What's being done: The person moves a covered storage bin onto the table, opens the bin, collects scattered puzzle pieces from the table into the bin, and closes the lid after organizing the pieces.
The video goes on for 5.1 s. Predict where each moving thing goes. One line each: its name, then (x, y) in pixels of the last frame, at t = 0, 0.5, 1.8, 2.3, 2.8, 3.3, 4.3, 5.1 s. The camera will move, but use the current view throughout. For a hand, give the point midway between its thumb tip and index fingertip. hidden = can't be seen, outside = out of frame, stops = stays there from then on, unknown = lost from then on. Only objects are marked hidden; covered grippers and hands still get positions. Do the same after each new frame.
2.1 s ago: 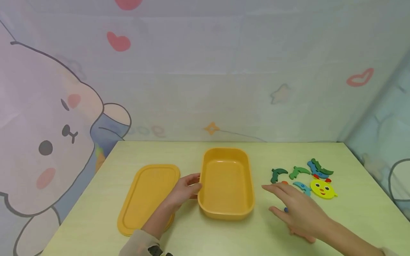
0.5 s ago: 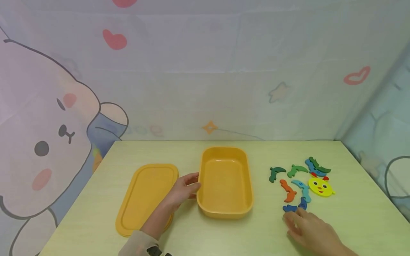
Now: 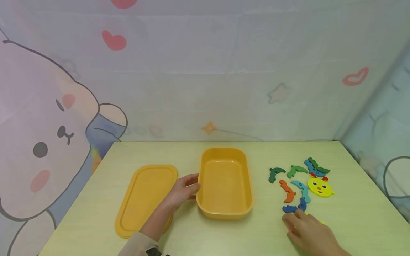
pink puzzle piece: hidden hidden hidden hidden (274, 192) (267, 184) hidden hidden
right hand: (279, 223) (277, 223) (270, 204) (265, 195) (261, 188) (254, 180) (237, 172) (224, 177)

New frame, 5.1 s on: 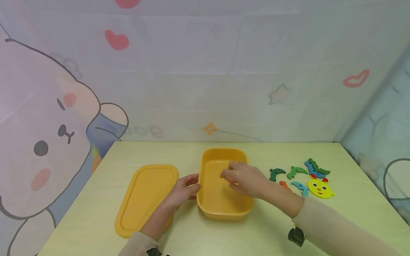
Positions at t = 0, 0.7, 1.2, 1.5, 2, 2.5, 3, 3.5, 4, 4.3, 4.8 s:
right hand: (224, 178) (216, 185) (213, 188) (213, 189) (211, 187) (219, 180) (230, 177) (241, 176) (253, 182) (259, 188) (272, 196)

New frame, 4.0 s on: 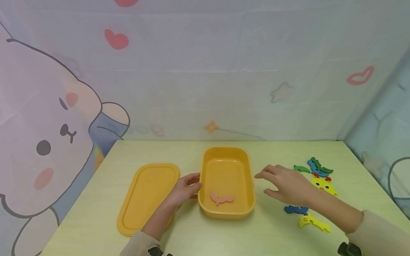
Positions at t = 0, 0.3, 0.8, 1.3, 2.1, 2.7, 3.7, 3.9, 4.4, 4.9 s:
yellow curved puzzle piece: (313, 220) (313, 220) (313, 220) (313, 220) (313, 220) (308, 219) (306, 219) (306, 219) (304, 210) (299, 204)
right hand: (255, 181) (261, 188) (274, 195) (284, 204) (296, 216) (296, 217) (295, 218) (295, 216) (294, 207) (290, 202)

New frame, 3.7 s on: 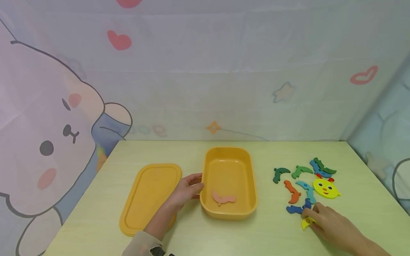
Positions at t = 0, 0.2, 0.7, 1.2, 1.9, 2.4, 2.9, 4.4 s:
yellow curved puzzle piece: (309, 221) (309, 221) (307, 212) (302, 206) (289, 189) (278, 181) (265, 176) (237, 176)
right hand: (297, 218) (297, 217) (297, 207) (292, 203) (280, 187) (269, 180) (259, 176) (233, 175)

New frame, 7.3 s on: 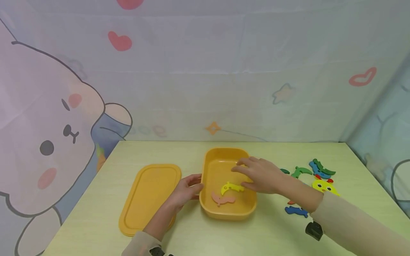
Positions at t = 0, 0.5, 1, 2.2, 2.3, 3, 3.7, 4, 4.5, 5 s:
dark blue puzzle piece: (297, 210) (297, 210) (297, 210) (297, 210) (296, 213) (293, 212) (288, 203) (283, 192) (272, 176) (253, 168)
right hand: (234, 175) (246, 174) (262, 178) (285, 208) (284, 208) (283, 207) (280, 198) (276, 188) (265, 173) (246, 165)

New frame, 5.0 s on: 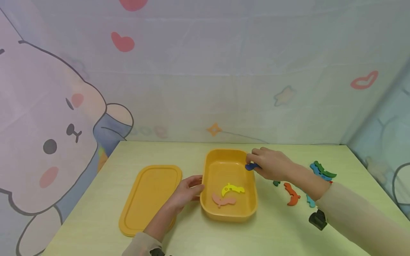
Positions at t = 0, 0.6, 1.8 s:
dark blue puzzle piece: (254, 166) (239, 163) (220, 166)
right hand: (247, 166) (233, 162) (215, 166)

